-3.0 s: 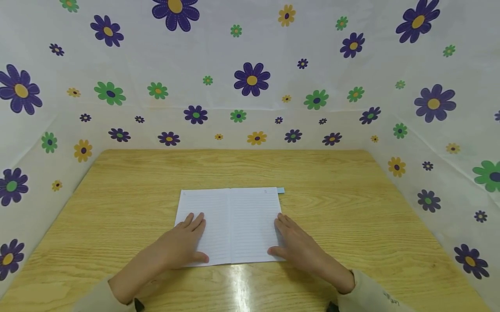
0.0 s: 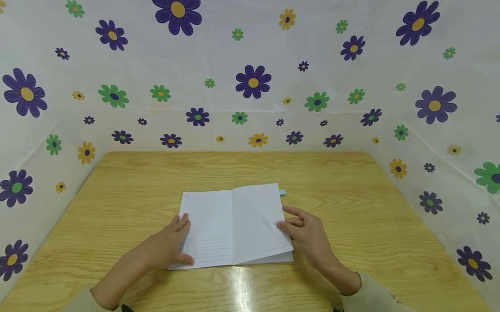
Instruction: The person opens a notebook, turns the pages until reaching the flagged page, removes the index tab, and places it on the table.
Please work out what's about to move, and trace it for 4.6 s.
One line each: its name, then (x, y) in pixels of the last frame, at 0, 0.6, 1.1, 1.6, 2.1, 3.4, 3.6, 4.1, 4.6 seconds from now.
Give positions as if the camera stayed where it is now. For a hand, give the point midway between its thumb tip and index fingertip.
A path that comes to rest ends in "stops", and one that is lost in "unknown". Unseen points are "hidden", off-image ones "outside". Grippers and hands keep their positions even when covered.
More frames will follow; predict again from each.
right hand: (280, 214) (276, 214) (261, 215) (253, 216) (249, 215) (241, 213) (241, 213) (244, 214) (264, 217)

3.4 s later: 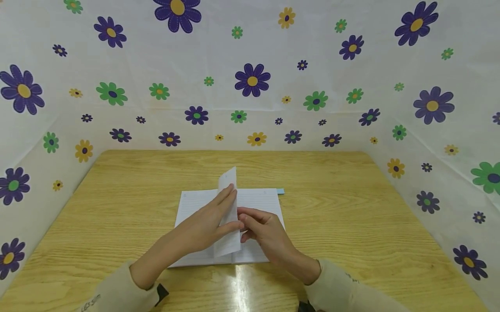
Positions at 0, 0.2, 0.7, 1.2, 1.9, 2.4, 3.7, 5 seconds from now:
left hand: (241, 204) (241, 204) (229, 210) (211, 218) (200, 234) (207, 238) (199, 238) (199, 238)
right hand: (240, 212) (240, 212) (243, 212) (263, 216) (271, 228) (271, 232) (271, 236) (279, 222)

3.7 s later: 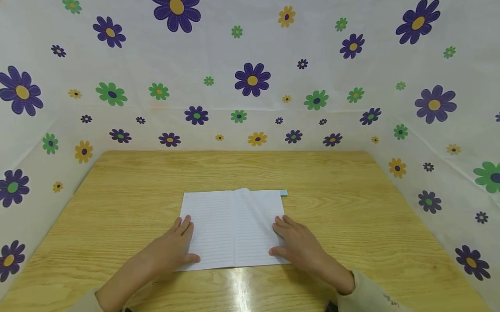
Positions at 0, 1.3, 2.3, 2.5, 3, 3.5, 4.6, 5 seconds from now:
left hand: (200, 239) (200, 239) (199, 238) (200, 233) (217, 207) (235, 198) (243, 196) (235, 204)
right hand: (272, 236) (280, 222) (254, 225) (251, 222) (247, 216) (247, 211) (240, 211) (242, 214)

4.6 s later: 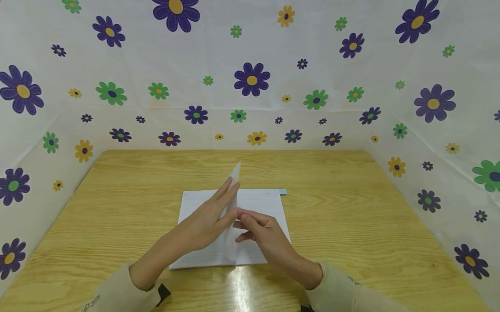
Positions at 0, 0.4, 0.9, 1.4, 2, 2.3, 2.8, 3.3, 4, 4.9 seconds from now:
left hand: (242, 195) (234, 203) (215, 214) (205, 225) (203, 228) (211, 235) (199, 240) (196, 241) unknown
right hand: (239, 210) (241, 213) (266, 218) (275, 227) (276, 234) (276, 233) (276, 235) (276, 236) (281, 223) (281, 213)

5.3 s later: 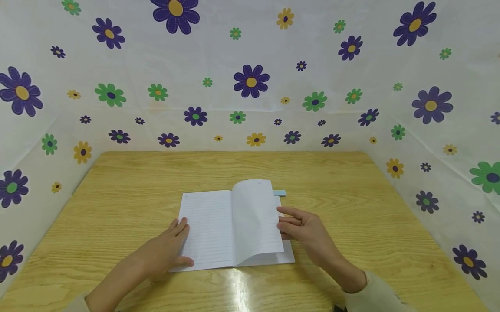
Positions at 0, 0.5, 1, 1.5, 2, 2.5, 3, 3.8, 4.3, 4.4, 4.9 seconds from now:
right hand: (278, 214) (263, 215) (248, 215) (242, 215) (238, 214) (235, 215) (251, 220) (273, 231) (273, 236) stops

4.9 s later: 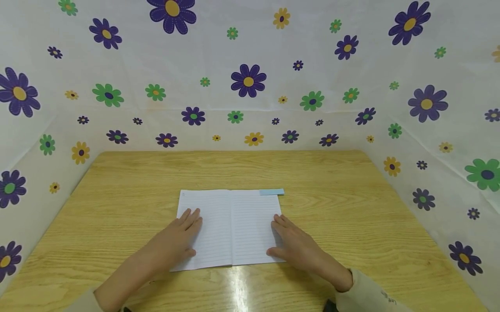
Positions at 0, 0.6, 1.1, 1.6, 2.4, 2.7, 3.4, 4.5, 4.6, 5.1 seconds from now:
light blue index tab: (272, 192) (272, 192) (272, 192) (272, 192) (272, 192) (271, 192) (271, 192) (269, 190) (270, 190) (274, 182)
left hand: (201, 233) (200, 239) (194, 240) stops
right hand: (271, 235) (271, 235) (277, 235) (280, 216) (281, 191) (279, 191) (278, 191) (278, 188) (278, 187) (282, 182)

